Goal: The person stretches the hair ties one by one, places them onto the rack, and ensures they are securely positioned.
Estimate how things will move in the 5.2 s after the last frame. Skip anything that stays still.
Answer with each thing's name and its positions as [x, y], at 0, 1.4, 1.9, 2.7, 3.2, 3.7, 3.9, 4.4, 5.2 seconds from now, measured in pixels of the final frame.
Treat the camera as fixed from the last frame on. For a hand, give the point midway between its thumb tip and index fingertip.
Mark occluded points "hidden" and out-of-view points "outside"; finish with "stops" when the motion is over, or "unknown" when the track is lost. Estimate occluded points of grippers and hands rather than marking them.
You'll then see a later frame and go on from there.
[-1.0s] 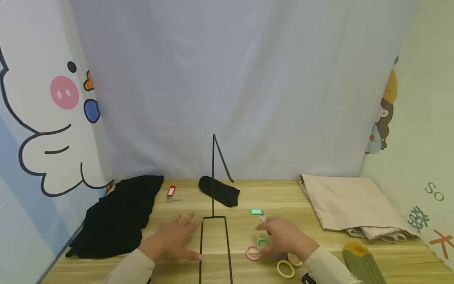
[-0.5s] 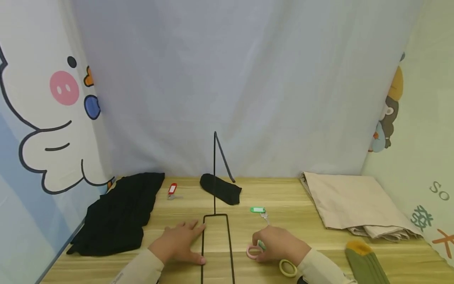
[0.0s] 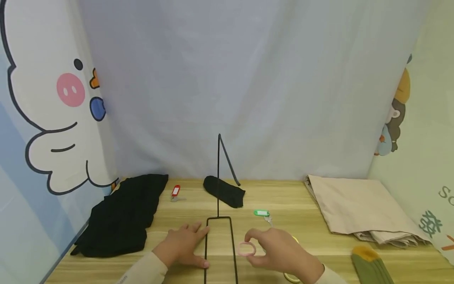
pink hair tie: [246, 249] [231, 159] [225, 156] stops
mint green hair tie: [270, 248] [270, 248] [270, 248] [270, 248] [271, 247] [263, 241] [257, 238] [244, 226] [241, 192]
right hand: [243, 243] [231, 160] [239, 187] [261, 238] [267, 246] [260, 239] [253, 235] [240, 223] [241, 188]

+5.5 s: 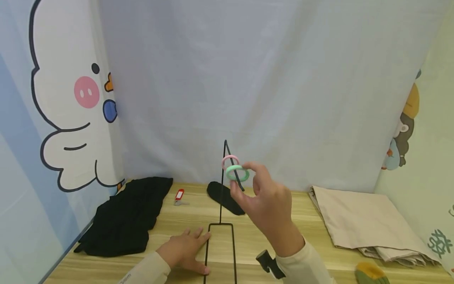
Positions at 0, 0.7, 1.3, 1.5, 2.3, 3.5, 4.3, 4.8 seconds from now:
mint green hair tie: [238, 174] [231, 163] stops
yellow hair tie: [293, 283] [293, 283] [293, 283] [293, 283] [293, 283] [277, 279] [237, 252] [239, 207]
right hand: [236, 172] [238, 186] [253, 215] [260, 224] [284, 280] [267, 266] [234, 245] [240, 205]

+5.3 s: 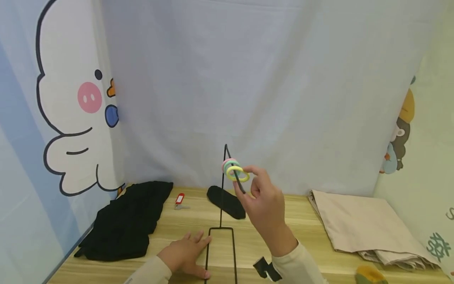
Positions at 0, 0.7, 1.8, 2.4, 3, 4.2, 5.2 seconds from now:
yellow hair tie: [295, 254] [295, 254] [295, 254] [295, 254] [283, 246] [246, 233] [232, 172]
right hand: [236, 175] [249, 194] [279, 234] [290, 250] [275, 242] [245, 227] [236, 177]

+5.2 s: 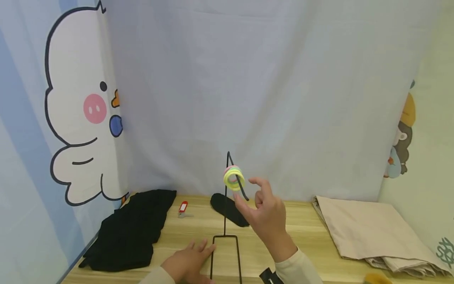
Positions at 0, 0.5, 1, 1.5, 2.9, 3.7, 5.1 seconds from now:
purple hair tie: [297, 275] [297, 275] [297, 275] [296, 274] [247, 255] [243, 232] [236, 181]
right hand: [239, 185] [254, 210] [266, 238] [287, 268] [244, 252] [240, 227] [248, 202]

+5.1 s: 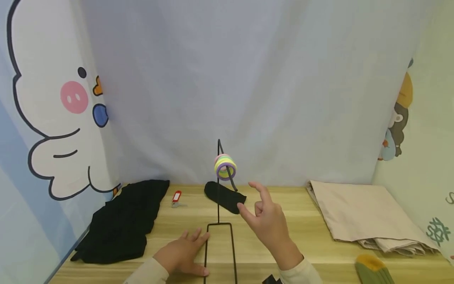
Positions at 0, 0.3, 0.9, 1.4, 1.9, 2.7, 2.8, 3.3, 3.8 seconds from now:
peach hair tie: [305, 268] [305, 268] [305, 268] [304, 267] [293, 262] [245, 244] [240, 244] [230, 238] [235, 187]
right hand: [240, 191] [252, 199] [279, 236] [299, 262] [290, 258] [242, 240] [238, 240] [227, 231] [232, 185]

